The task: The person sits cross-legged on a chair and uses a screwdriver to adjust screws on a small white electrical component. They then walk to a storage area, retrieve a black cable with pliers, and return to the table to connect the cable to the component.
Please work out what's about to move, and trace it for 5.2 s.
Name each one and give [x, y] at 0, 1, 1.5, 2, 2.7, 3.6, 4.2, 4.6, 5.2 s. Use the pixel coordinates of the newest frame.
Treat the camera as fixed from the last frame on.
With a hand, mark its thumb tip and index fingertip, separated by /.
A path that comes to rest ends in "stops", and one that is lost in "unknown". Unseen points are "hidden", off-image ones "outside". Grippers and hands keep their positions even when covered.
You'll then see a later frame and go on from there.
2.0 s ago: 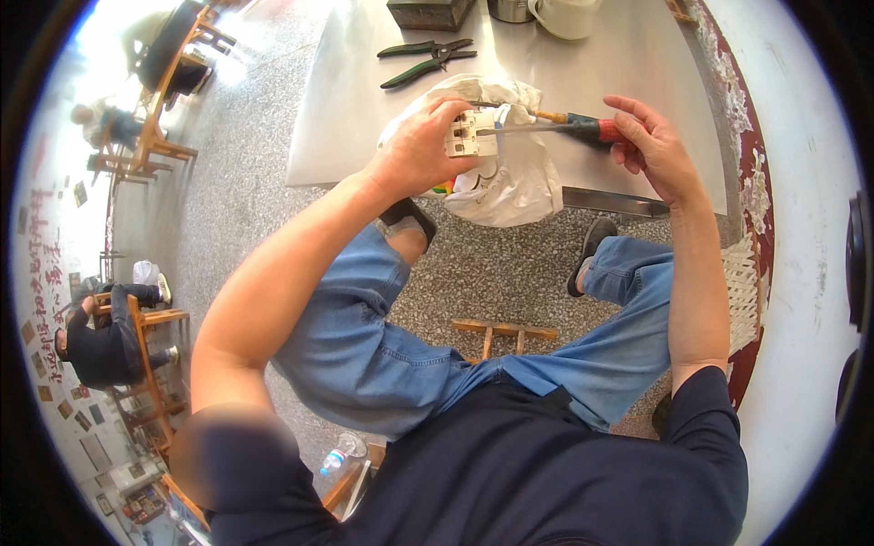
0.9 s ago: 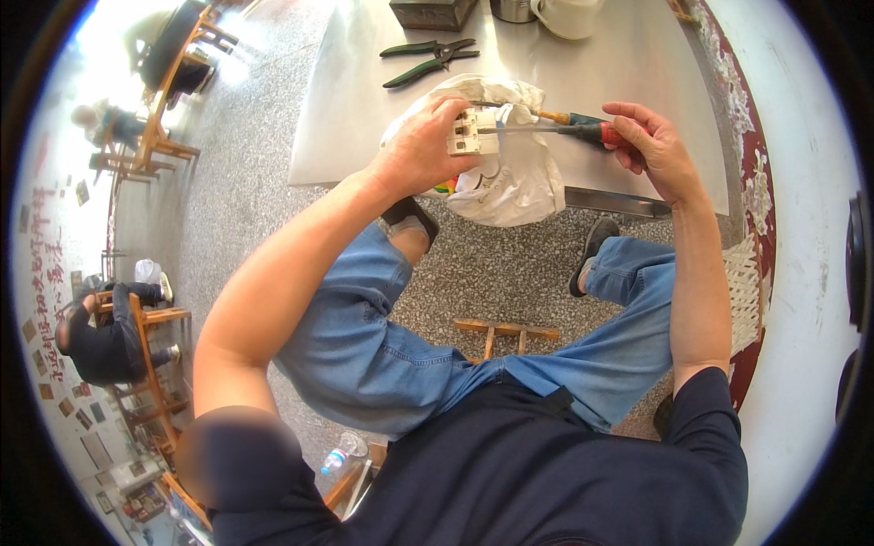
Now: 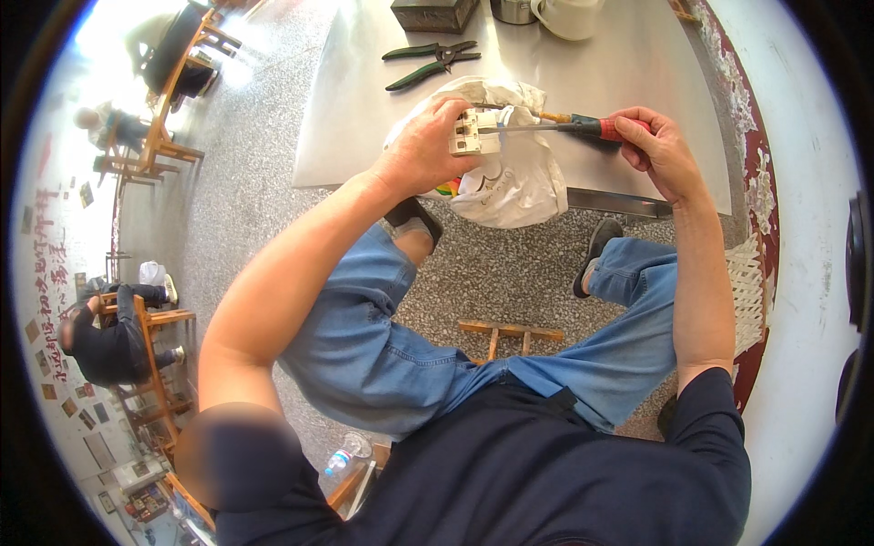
white circuit breaker with blue switches: [477, 131] [451, 130] [441, 131] [442, 130] [460, 131] [479, 130] stops
red-handled screwdriver: [584, 127] [575, 126] [562, 125] [554, 125] [573, 137] [587, 140] stops
left hand: [477, 160]/[466, 108] [440, 154]/[442, 102] [428, 159]/[434, 108] [434, 159]/[437, 108] [459, 156]/[452, 102] [472, 157]/[471, 106] unknown
right hand: [617, 119]/[609, 121] [600, 122]/[594, 115] [588, 122]/[582, 116] [578, 124]/[573, 112] [604, 153]/[599, 126] [622, 124]/[603, 125] [623, 114]/[608, 105] [626, 110]/[606, 102] [620, 116]/[605, 105]

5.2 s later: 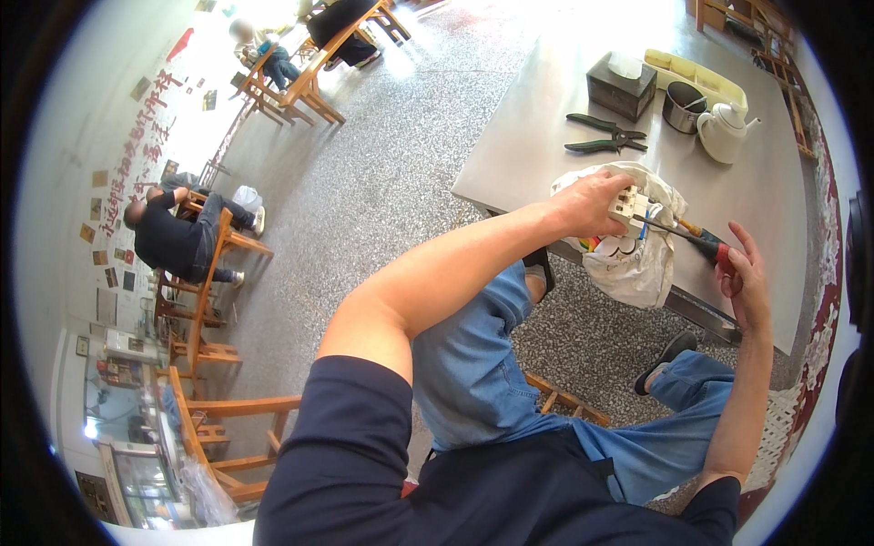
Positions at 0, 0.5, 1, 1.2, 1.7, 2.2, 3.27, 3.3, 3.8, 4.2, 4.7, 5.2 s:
white circuit breaker with blue switches: [630, 209] [625, 208] [622, 204] [621, 204] [616, 206] [616, 205] [610, 178] [610, 179] [624, 200] [635, 205] [654, 197] [654, 198]
left hand: [619, 233]/[631, 184] [624, 235]/[636, 173] [616, 231]/[625, 173] [616, 232]/[624, 181] [601, 228]/[617, 172] [599, 228]/[613, 183] [599, 199]/[610, 152] [599, 199]/[611, 153] [618, 193]/[626, 172] [633, 161]/[648, 188] [651, 153]/[655, 198] [640, 137]/[653, 196]
right hand: [737, 241]/[727, 227] [736, 236]/[723, 227] [737, 243]/[726, 226] [727, 247]/[723, 227] [737, 239]/[724, 223] [733, 233]/[723, 219] [679, 239]/[681, 219] [679, 240]/[680, 220] [668, 234]/[678, 206] [664, 201]/[660, 193] [678, 191]/[669, 210] [688, 193]/[671, 201]

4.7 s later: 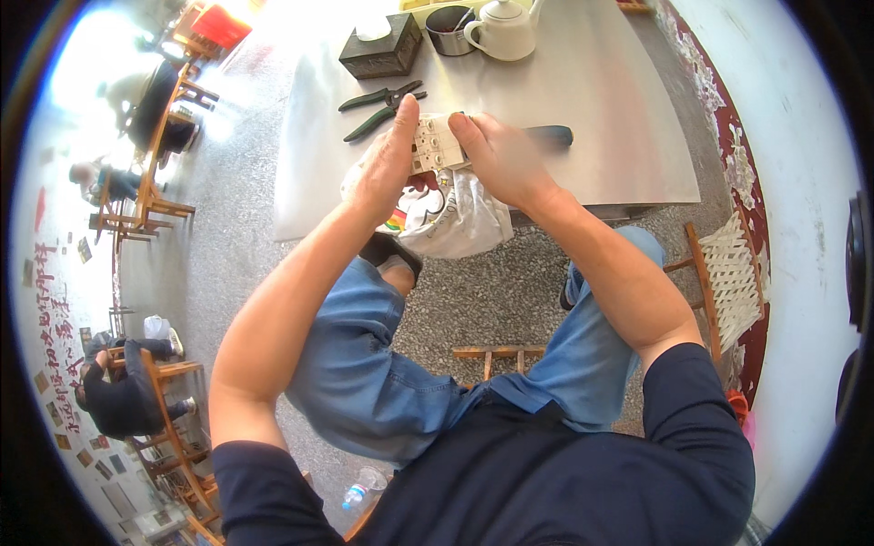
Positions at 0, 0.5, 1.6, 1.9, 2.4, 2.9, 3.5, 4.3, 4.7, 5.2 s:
white circuit breaker with blue switches: [437, 142] [435, 144] [426, 199] [442, 196] [436, 151] [431, 139] [412, 132] [412, 137] [417, 150] [427, 182]
red-handled screwdriver: hidden hidden [492, 158] [448, 152] hidden hidden hidden [501, 159] stops
left hand: [408, 102]/[444, 140] [387, 95]/[437, 141] [424, 131]/[445, 164] [441, 155]/[442, 187] [438, 136]/[426, 156] [436, 137]/[408, 129] [422, 165]/[395, 93] [415, 163]/[396, 104] [406, 144]/[405, 127] [418, 142]/[423, 164]
right hand: [453, 122]/[468, 143] [465, 118]/[460, 133] [431, 241]/[413, 198] [433, 203]/[431, 172] [454, 136]/[464, 152] [451, 132]/[452, 169] [438, 143]/[443, 170] [433, 149]/[443, 182] [426, 175]/[450, 166] [431, 183]/[417, 158]

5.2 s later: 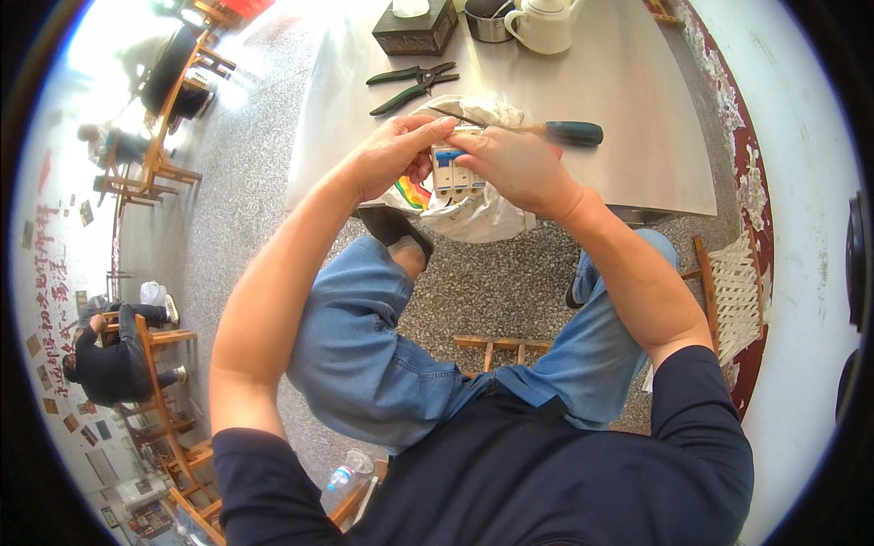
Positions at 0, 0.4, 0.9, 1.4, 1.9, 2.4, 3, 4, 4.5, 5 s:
white circuit breaker with blue switches: [456, 162] [452, 152] [453, 157] [456, 157] [474, 177] [466, 179] [448, 117] [468, 120] [468, 123] [467, 127]
red-handled screwdriver: [533, 143] [534, 144] [536, 146] [538, 145] [496, 128] [476, 126] hidden [541, 149] stops
left hand: [452, 121]/[453, 145] [446, 107]/[449, 140] [445, 111]/[448, 145] [445, 108]/[445, 144] [479, 143]/[468, 152] [473, 127]/[450, 149] [444, 107]/[429, 104] [453, 141]/[456, 90] [456, 145]/[459, 93] [453, 147]/[455, 98]
right hand: [461, 164]/[448, 137] [461, 165]/[461, 120] [456, 175]/[450, 125] [460, 169]/[452, 125] [465, 171]/[472, 139] [472, 151]/[483, 147] [473, 116]/[469, 159] [456, 160]/[453, 137] stops

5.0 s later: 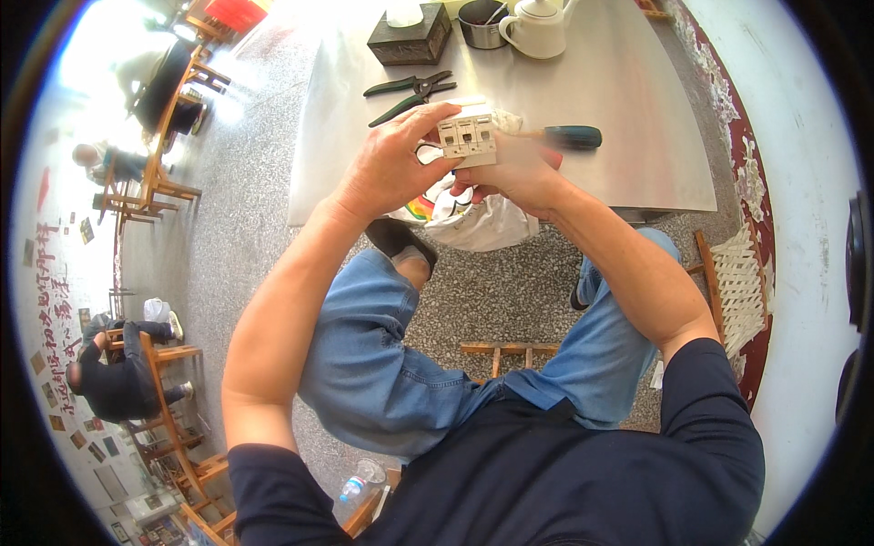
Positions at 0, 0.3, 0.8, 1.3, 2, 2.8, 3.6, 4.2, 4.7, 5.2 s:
left hand: [454, 157]/[455, 108] [454, 160]/[456, 109] [456, 161]/[458, 110] [459, 166]/[460, 112] [462, 166]/[459, 114] [454, 166]/[450, 111] [449, 161]/[442, 114] [443, 158]/[432, 118] [447, 153]/[436, 111] [445, 151]/[437, 107]
right hand: [459, 175]/[449, 152] [460, 174]/[448, 149] [459, 178]/[447, 150] [461, 184]/[447, 157] [464, 189]/[448, 172] [460, 185]/[446, 161] [461, 185]/[447, 168] [459, 183]/[450, 176] stops

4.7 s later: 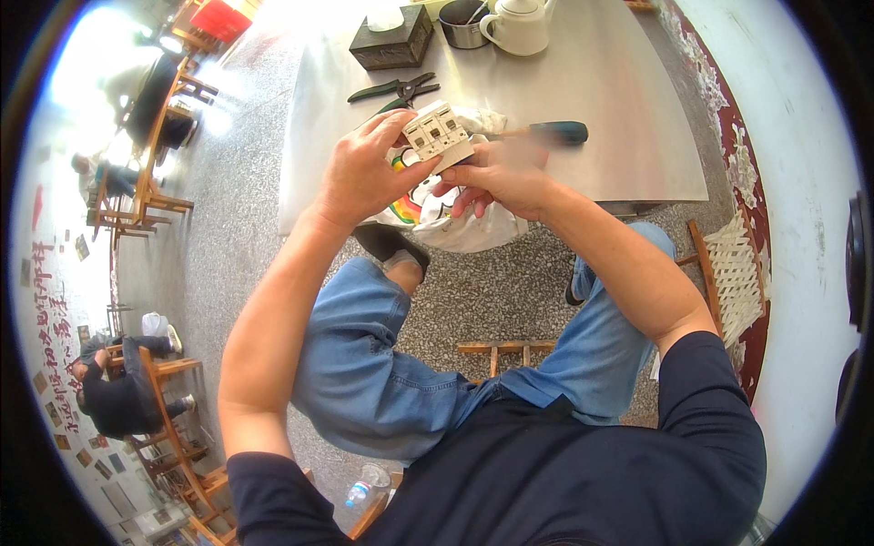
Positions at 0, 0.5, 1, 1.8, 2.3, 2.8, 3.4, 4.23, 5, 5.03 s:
white circuit breaker with blue switches: [440, 138] [441, 133] [423, 140] [420, 160] [420, 160] [420, 160] [420, 160] hidden hidden hidden
red-handled screwdriver: [529, 154] [527, 154] [513, 147] [493, 139] [496, 146] [496, 146] [496, 146] hidden hidden hidden
green-handled wire stripper pliers: [402, 90] [402, 90] [402, 90] [402, 90] [362, 93] [383, 262] [399, 201] [260, 188] [133, 437] [136, 444]
left hand: [432, 156]/[418, 114] [429, 154]/[419, 110] [418, 152]/[400, 140] [365, 120]/[357, 108] [355, 103]/[347, 108] [384, 290]/[418, 306] [360, 312]/[351, 310] [270, 478]/[278, 477] [167, 499]/[174, 502] [169, 504]/[177, 506]
right hand: [443, 174]/[437, 173] [445, 162]/[441, 175] [466, 149]/[462, 160] [517, 151]/[516, 133] [542, 129]/[543, 111] [402, 267]/[357, 255] [394, 238]/[374, 230] [290, 174]/[301, 170] [144, 420]/[147, 416] [145, 427]/[149, 424]

